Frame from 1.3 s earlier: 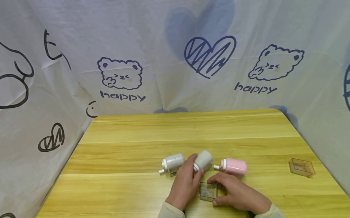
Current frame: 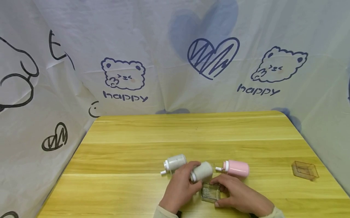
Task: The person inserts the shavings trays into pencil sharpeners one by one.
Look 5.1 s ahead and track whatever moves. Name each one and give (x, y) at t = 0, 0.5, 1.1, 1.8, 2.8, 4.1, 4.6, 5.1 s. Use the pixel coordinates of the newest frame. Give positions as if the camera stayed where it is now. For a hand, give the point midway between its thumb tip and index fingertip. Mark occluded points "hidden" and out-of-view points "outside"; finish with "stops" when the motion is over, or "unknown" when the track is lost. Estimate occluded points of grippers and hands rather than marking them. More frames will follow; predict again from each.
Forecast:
grey pencil sharpener: (202, 173) (196, 176) (194, 180) stops
left hand: (198, 169) (193, 173) (191, 177) stops

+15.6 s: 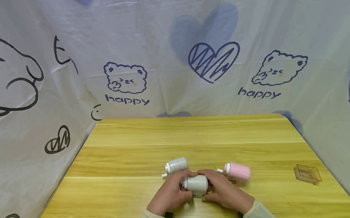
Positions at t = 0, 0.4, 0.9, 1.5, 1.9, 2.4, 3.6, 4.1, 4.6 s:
grey pencil sharpener: (196, 185) (197, 185) (207, 181) (209, 170) stops
clear amber shavings tray: (308, 174) (308, 174) (308, 174) (308, 174) (308, 174) (308, 174) (303, 173) (298, 172) (296, 173)
left hand: (192, 181) (192, 181) (202, 175) (204, 165) (203, 164) (190, 170) (192, 179) unknown
right hand: (196, 182) (198, 181) (217, 174) (263, 151) (284, 154) (292, 170) (297, 169) (293, 165) (292, 166)

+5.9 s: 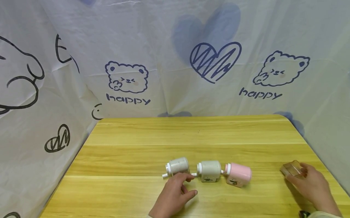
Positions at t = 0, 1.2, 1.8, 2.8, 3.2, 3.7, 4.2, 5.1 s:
clear amber shavings tray: (291, 170) (258, 159) (241, 171) (227, 184) (220, 193) (219, 196) stops
right hand: (287, 164) (253, 155) (240, 166) (222, 181) (216, 188) (215, 192) stops

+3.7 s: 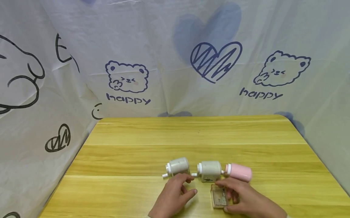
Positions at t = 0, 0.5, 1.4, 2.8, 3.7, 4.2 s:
clear amber shavings tray: (220, 196) (220, 196) (219, 197) (220, 197) (220, 199) (223, 203)
pink pencil sharpener: (239, 173) (239, 173) (239, 173) (239, 173) (239, 173) (248, 176)
right hand: (215, 192) (216, 193) (216, 193) (216, 192) (219, 195) (221, 197)

